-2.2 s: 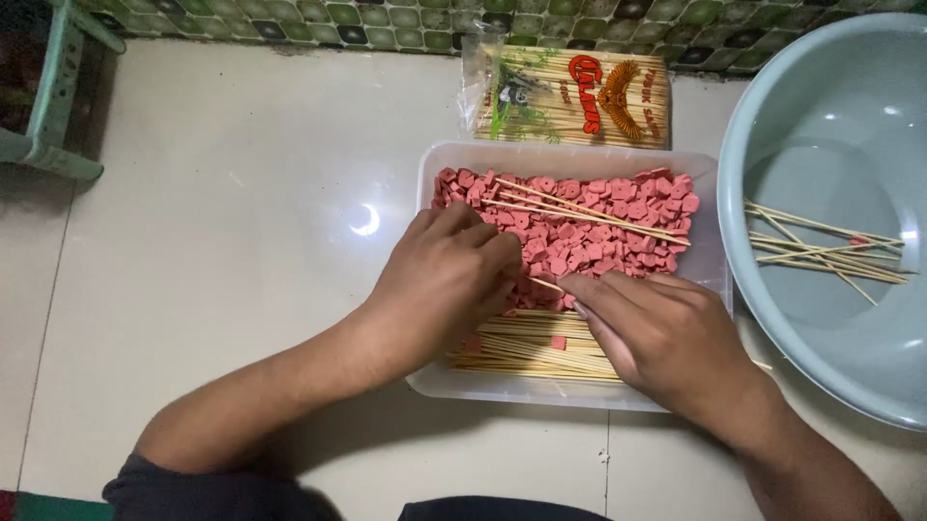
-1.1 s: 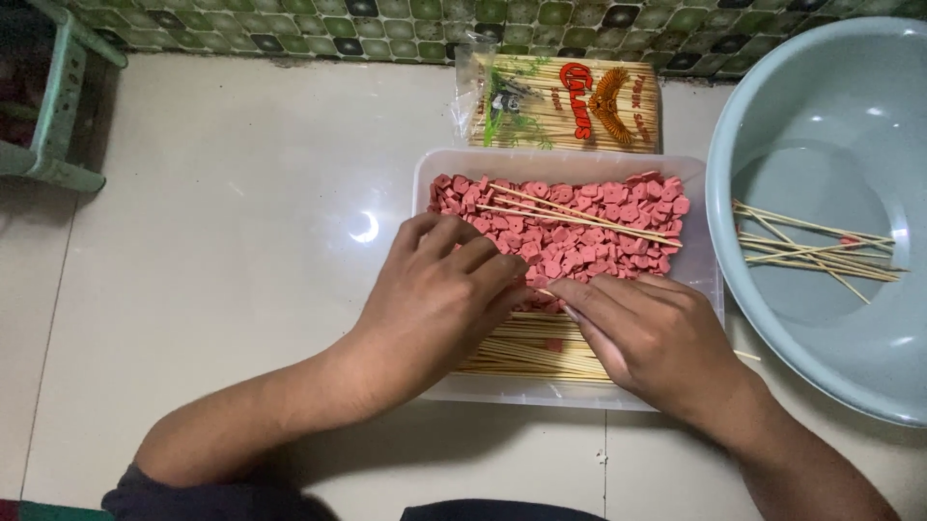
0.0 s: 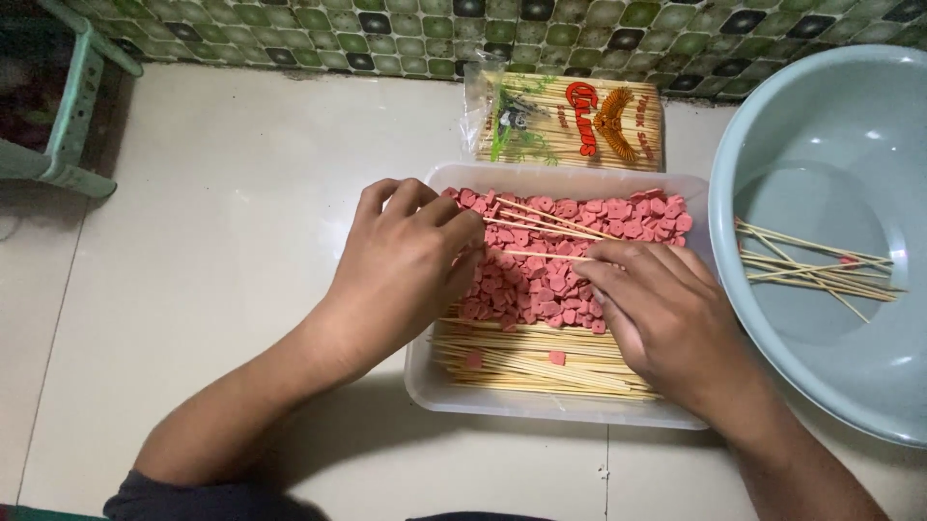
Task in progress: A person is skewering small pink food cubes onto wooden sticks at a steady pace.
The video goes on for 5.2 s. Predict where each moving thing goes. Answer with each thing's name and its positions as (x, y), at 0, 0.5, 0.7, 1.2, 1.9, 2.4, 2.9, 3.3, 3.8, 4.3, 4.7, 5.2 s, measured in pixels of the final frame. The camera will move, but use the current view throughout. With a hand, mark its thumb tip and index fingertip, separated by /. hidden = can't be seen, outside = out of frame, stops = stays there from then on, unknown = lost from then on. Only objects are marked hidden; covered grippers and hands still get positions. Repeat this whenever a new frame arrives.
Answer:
wooden skewer: (608, 260) (592, 234) (590, 225) stops
wooden skewer: hidden hidden hidden hidden hidden hidden (606, 324) (616, 327) (630, 326) (630, 328) (636, 326) (643, 329)
left hand: (471, 250)/(464, 240) (468, 233)/(463, 218) (466, 228)/(459, 214) (490, 298)/(490, 284) (496, 336)/(504, 319) (494, 327)/(510, 320) (492, 304)/(481, 293) (474, 316)/(470, 308) (478, 299)/(484, 278) (485, 294)/(485, 274) (485, 293)/(486, 271) (487, 286)/(485, 270)
right hand: (610, 300)/(582, 263) (584, 305)/(579, 240) (585, 307)/(583, 234) (583, 330)/(558, 287) (562, 352)/(559, 333) (560, 349)/(567, 342) (575, 324)/(558, 306) (575, 323)/(557, 298) (582, 321)/(558, 295) (581, 325)/(556, 297) (590, 322)/(562, 293) (599, 318)/(577, 290)

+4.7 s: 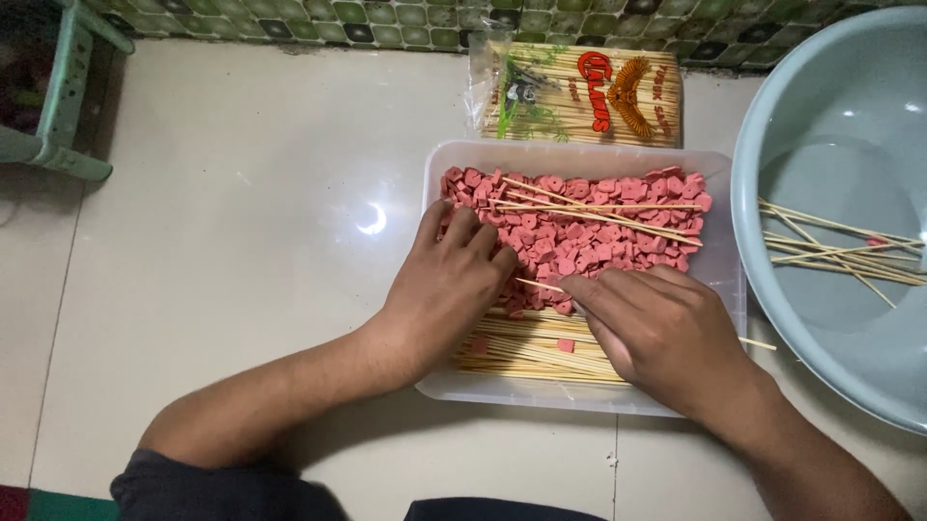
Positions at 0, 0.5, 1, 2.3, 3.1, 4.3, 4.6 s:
wooden skewer: (646, 313) (653, 316) (647, 316) (657, 310) (630, 259) (591, 225) (589, 225)
left hand: (488, 279)/(489, 257) (491, 272)/(489, 255) (515, 283)/(506, 262) (515, 286)/(506, 276) (493, 271)/(491, 256) (476, 217)/(460, 210) (470, 217)/(469, 186)
right hand: (597, 309)/(568, 279) (606, 305)/(584, 276) (601, 312)/(577, 279) (599, 313)/(571, 278) (604, 302)/(580, 263) (593, 302)/(587, 226) (593, 302)/(585, 233)

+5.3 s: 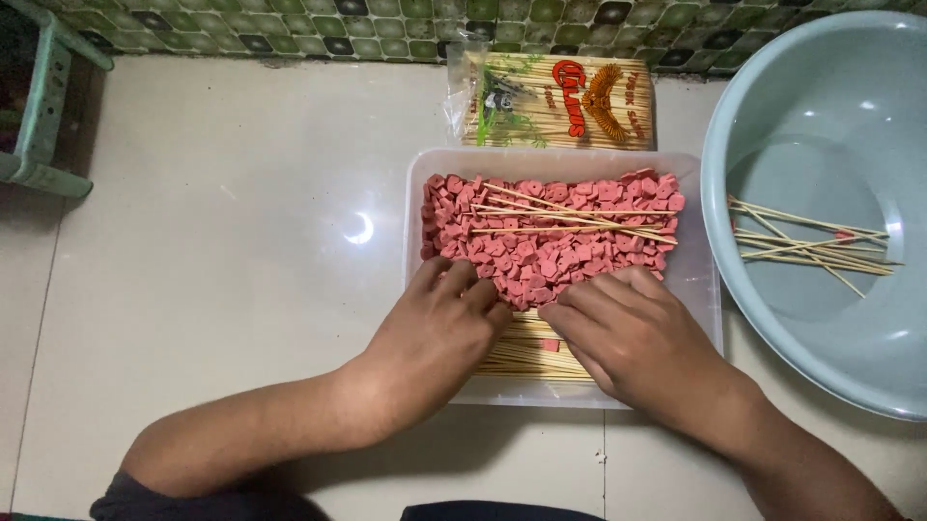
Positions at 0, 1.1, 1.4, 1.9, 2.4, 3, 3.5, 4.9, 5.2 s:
left hand: (476, 333)/(484, 314) (466, 320)/(484, 306) (464, 324)/(485, 309) (463, 324)/(481, 306) (459, 325)/(483, 306) (472, 319)/(488, 305) (476, 305)/(465, 294) (480, 306)/(482, 286) (485, 310)/(489, 291)
right hand: (568, 334)/(547, 308) (546, 345)/(548, 335) (547, 346)/(549, 335) (547, 345)/(547, 334) (548, 343)/(545, 333) (541, 336)/(543, 323) (587, 316)/(553, 280) (580, 323)/(547, 287) (580, 326)/(545, 289)

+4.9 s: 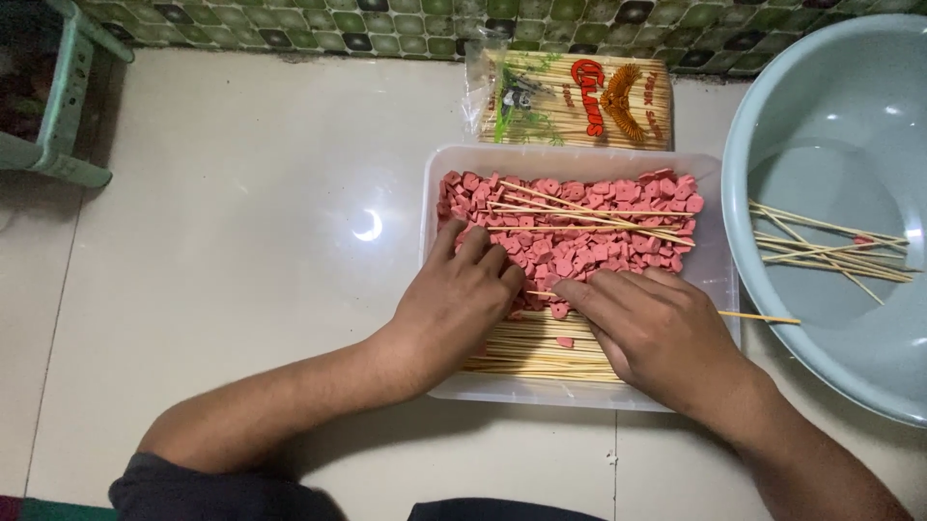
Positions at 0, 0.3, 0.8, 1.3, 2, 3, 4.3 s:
left hand: (494, 298)/(497, 279) (499, 303)/(504, 284) (494, 305)/(509, 282) (513, 282)/(505, 269) (531, 292)/(524, 271) (518, 295)/(513, 279) (498, 291)/(496, 276)
right hand: (594, 317)/(563, 280) (595, 320)/(561, 282) (601, 311)/(573, 276) (606, 306)/(579, 273) (599, 317)/(569, 279) (596, 317)/(560, 279) (607, 308)/(587, 286)

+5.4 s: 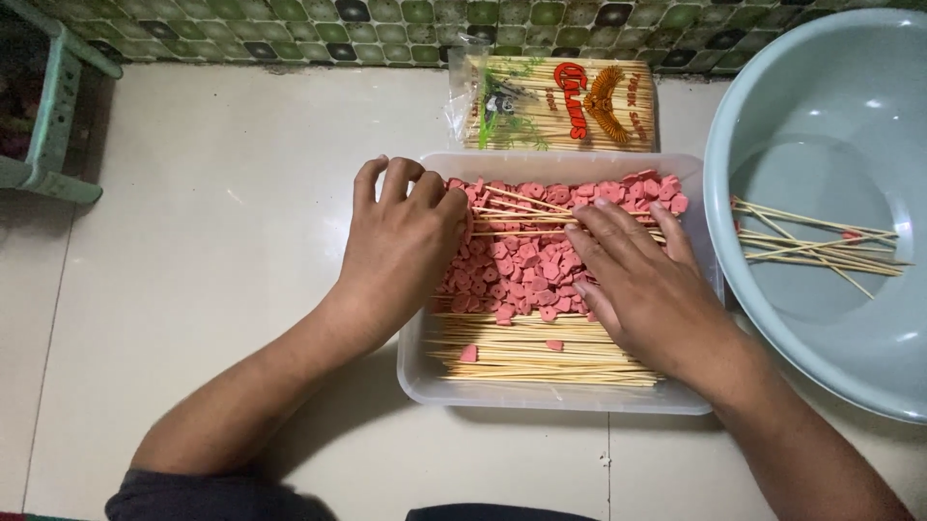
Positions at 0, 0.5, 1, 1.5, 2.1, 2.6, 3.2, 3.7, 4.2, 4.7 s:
clear plastic tub of pink pieces and skewers: (562, 282) (562, 282) (562, 282) (560, 259) (558, 255) (559, 258) stops
wooden skewer: hidden hidden hidden hidden hidden hidden hidden (600, 303) (645, 278) (639, 278)
left hand: (454, 221)/(447, 206) (461, 242)/(454, 220) (490, 310)/(487, 296) (497, 292)/(501, 273) (497, 298)/(505, 282) (489, 306)/(496, 284) (481, 306)/(492, 287) (485, 294)/(490, 268) (500, 275)/(497, 266) (481, 259)/(494, 235)
right hand: (581, 291)/(576, 231) (583, 288)/(574, 232) (568, 323)/(563, 310) (566, 297)/(570, 288) (564, 315)/(561, 302) (569, 308)/(565, 296) (571, 310)/(567, 301) (583, 297)/(582, 293) (564, 280)/(547, 260) (570, 279)/(546, 249)

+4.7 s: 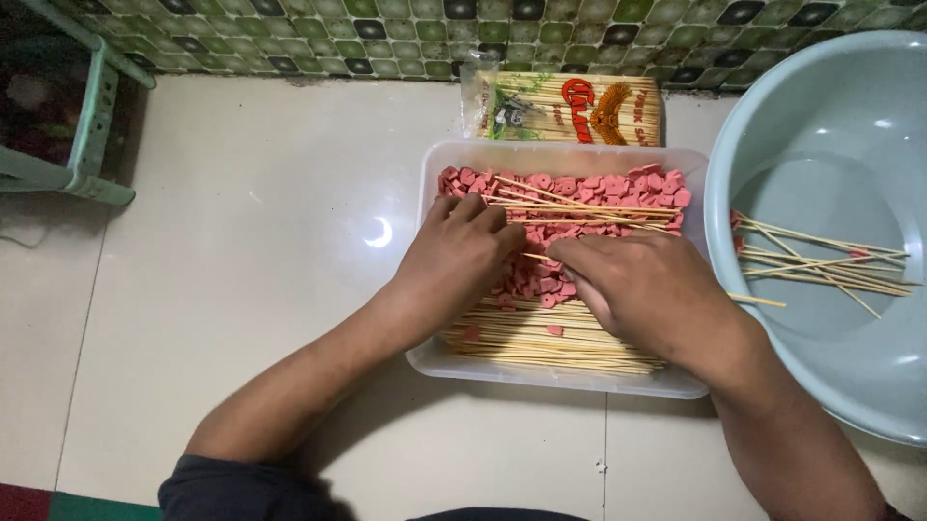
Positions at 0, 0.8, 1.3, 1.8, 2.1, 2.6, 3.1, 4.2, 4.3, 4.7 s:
wooden skewer: (655, 279) (647, 284) (652, 282) (650, 281) (648, 273) (638, 263) (606, 192) (583, 184) stops
left hand: (497, 258)/(510, 236) (501, 259)/(504, 240) (509, 266)/(513, 242) (515, 268)/(521, 243) (517, 271)/(524, 240) (504, 254)/(498, 243) (475, 201)/(471, 190) (500, 256)/(491, 243) (497, 278)/(494, 268) (492, 304)/(504, 298)
right hand: (585, 279)/(562, 249) (584, 277)/(559, 248) (587, 278)/(558, 249) (584, 280)/(555, 249) (584, 278)/(556, 250) (585, 276)/(557, 241) (604, 241)/(581, 197) (597, 279)/(574, 250) (589, 296)/(576, 278) (564, 315)/(565, 310)

